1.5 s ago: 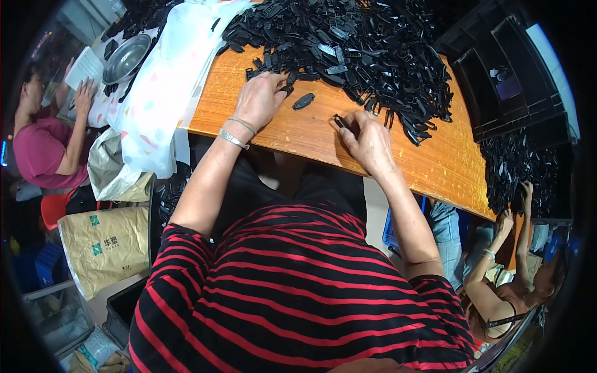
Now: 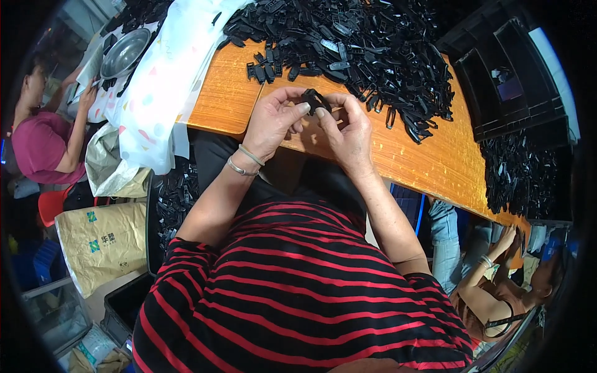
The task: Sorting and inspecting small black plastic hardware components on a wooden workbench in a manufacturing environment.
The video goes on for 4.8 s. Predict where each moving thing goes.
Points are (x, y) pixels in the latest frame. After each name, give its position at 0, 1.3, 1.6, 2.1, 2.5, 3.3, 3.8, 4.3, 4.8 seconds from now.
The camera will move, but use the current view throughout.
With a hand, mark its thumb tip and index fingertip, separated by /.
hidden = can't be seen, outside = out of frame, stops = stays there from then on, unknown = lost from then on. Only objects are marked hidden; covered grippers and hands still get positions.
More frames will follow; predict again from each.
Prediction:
black plastic clip lever: (304, 96) (304, 96) (304, 96) (311, 102) (302, 89) (312, 97) (315, 96) (305, 125) hidden
black plastic buckle frame: hidden hidden hidden hidden (335, 115) (322, 102) (324, 100) (309, 127) hidden
left hand: (306, 105)/(308, 95) (201, 171)/(197, 172) (286, 106)/(282, 99) (308, 106)/(302, 98) (298, 99)/(296, 88) (310, 99)/(311, 93) (312, 101)/(312, 90) (302, 107)/(310, 116) (206, 156)/(203, 151)
right hand: (319, 111)/(325, 100) (332, 115)/(338, 105) (375, 93)/(369, 84) (357, 107)/(352, 100) (349, 113)/(341, 104) (323, 110)/(327, 96) (324, 108)/(326, 95) (291, 131)/(304, 109) (310, 125)/(314, 112)

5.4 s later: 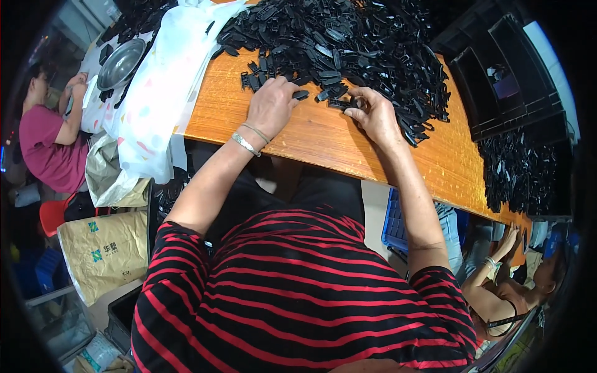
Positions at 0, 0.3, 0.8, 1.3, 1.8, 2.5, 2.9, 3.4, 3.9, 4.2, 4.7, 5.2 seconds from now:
black plastic clip lever: (299, 94) (304, 105) (299, 104) (299, 106) (296, 121) hidden hidden hidden hidden hidden hidden hidden
black plastic buckle frame: (354, 104) (349, 90) (310, 106) (310, 109) (303, 124) hidden hidden hidden hidden hidden hidden hidden
black plastic clip lever: hidden hidden hidden hidden (339, 106) (339, 106) (339, 106) (339, 106) (331, 118) (326, 124) (318, 121) (322, 116)
black plastic buckle frame: hidden hidden hidden hidden hidden hidden hidden hidden hidden hidden (333, 133) (342, 124)
left hand: (295, 101)/(296, 88) (296, 111)/(296, 98) (299, 110)/(300, 100) (296, 110)/(297, 98) (297, 120)/(305, 113) (206, 162)/(205, 164) (321, 108)/(330, 95) (307, 104)/(312, 101) (321, 117)/(327, 109) (316, 121)/(318, 113) (310, 125)/(313, 113) (317, 124)/(317, 113)
right hand: (347, 111)/(353, 95) (338, 89)/(346, 85) (307, 117)/(309, 107) (308, 120)/(314, 107) (297, 134)/(311, 113) (302, 150)/(307, 129) (371, 116)/(375, 105) (356, 125)/(359, 117) (349, 111)/(353, 105) (363, 136)/(365, 129) (338, 141)/(338, 125) (341, 135)/(348, 129)

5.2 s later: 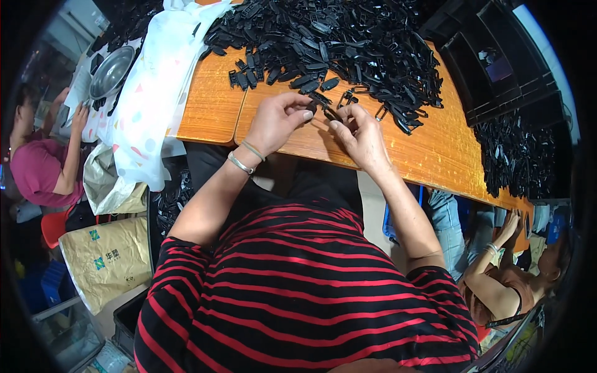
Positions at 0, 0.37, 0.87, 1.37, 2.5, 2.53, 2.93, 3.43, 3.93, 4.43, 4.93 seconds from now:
black plastic clip lever: (311, 108) (315, 105) (309, 112) (276, 140) hidden hidden hidden hidden hidden hidden hidden
black plastic buckle frame: (333, 116) (324, 110) (314, 117) (274, 144) hidden hidden hidden hidden hidden hidden hidden
black plastic clip lever: (320, 98) (320, 98) (320, 98) (320, 98) (320, 96) (321, 97) (320, 99) (318, 110) (253, 149) hidden hidden
black plastic buckle frame: (345, 98) (345, 98) (345, 98) (345, 98) (342, 108) (341, 107) (327, 103) (323, 113) (256, 152) hidden hidden
left hand: (308, 117)/(307, 106) (311, 112)/(314, 100) (309, 118)/(314, 106) (269, 118)/(278, 135) (317, 102)/(313, 93) (317, 103)/(314, 94) (317, 107)/(318, 95) (317, 111)/(322, 103) (251, 131)/(257, 146) (289, 105)/(289, 93) (308, 95)/(309, 84)
right hand: (333, 126)/(339, 120) (323, 119)/(329, 108) (310, 130)/(319, 114) (264, 154)/(273, 128) (339, 118)/(344, 110) (337, 117)/(341, 109) (326, 111)/(330, 102) (319, 121)/(329, 104) (265, 157)/(274, 132) (346, 103)/(336, 96) (353, 109)/(359, 101)

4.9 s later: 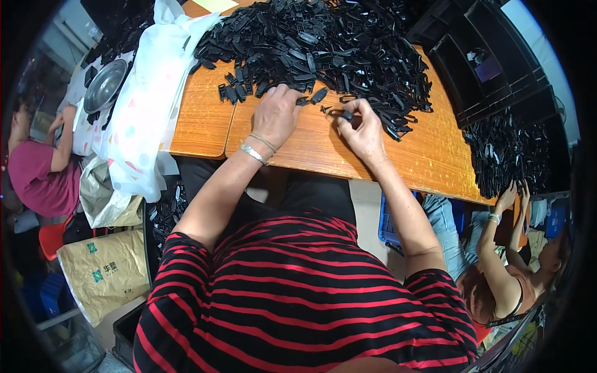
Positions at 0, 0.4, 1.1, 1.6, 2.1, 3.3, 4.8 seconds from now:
black plastic clip lever: (301, 101) (298, 115) (291, 116) (290, 125) (280, 148) hidden hidden
black plastic buckle frame: (340, 114) (317, 108) (293, 122) (287, 132) (284, 153) hidden hidden
black plastic clip lever: (319, 95) (319, 95) (319, 95) (319, 95) (319, 95) hidden (302, 120)
black plastic buckle frame: hidden hidden (369, 122) (369, 122) (369, 122) (348, 120) (309, 126)
left hand: (297, 106)/(298, 96) (298, 121)/(297, 109) (291, 123)/(289, 106) (292, 132)/(293, 112) (278, 133)/(284, 138) (317, 101)/(316, 99) (303, 128)/(307, 118)
right hand: (342, 119)/(348, 111) (322, 119)/(326, 107) (303, 132)/(304, 117) (296, 141)/(304, 118) (268, 157)/(271, 131) (350, 127)/(353, 116) (312, 135)/(313, 123)

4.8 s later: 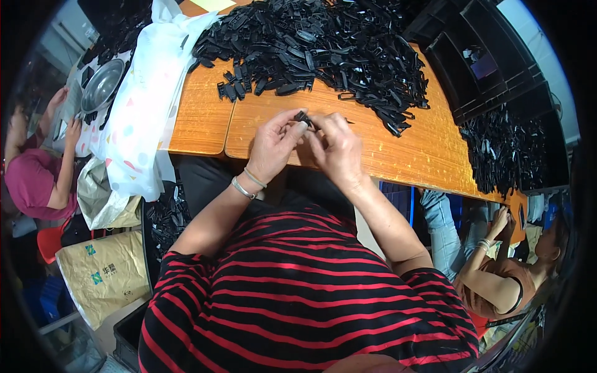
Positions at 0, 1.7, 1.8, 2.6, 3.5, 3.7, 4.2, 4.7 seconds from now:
black plastic clip lever: hidden (292, 101) (293, 103) (291, 96) (293, 114) (291, 122) (228, 166) hidden
black plastic buckle frame: hidden (316, 92) (315, 93) (301, 102) (297, 117) (296, 124) (230, 168) hidden
left hand: (302, 125)/(306, 115) (290, 107)/(287, 96) (290, 107)/(288, 97) (287, 102)/(287, 89) (294, 122)/(294, 102) (291, 121)/(296, 110) (226, 157)/(229, 162) (225, 102)/(228, 92)
right hand: (311, 132)/(313, 120) (313, 99)/(327, 101) (310, 98)/(322, 100) (304, 106)/(309, 100) (295, 125)/(305, 105) (289, 134)/(301, 101) (269, 157)/(265, 132) (342, 108)/(329, 102)

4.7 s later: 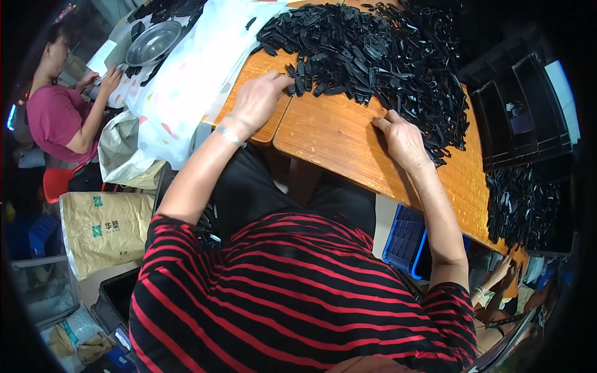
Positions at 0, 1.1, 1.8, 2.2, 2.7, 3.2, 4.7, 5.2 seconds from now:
black plastic clip lever: hidden hidden (329, 107) (329, 112) (325, 139) hidden hidden hidden
black plastic buckle frame: hidden (350, 141) (343, 112) (341, 118) (336, 142) hidden hidden hidden
black plastic clip lever: hidden hidden hidden hidden (315, 99) (315, 99) (298, 103) (301, 108)
left hand: (281, 92)/(286, 83) (300, 99)/(289, 92) (326, 114)/(327, 102) (328, 121)/(329, 107) (326, 124)/(331, 130) (211, 156)/(205, 153) (300, 107)/(299, 97) (300, 112)/(300, 100)
right hand: (389, 129)/(378, 119) (354, 147)/(359, 137) (338, 120)/(345, 110) (333, 127)/(342, 118) (310, 146)/(325, 124) (361, 151)/(367, 137) (281, 175)/(283, 165) (395, 139)/(398, 133)

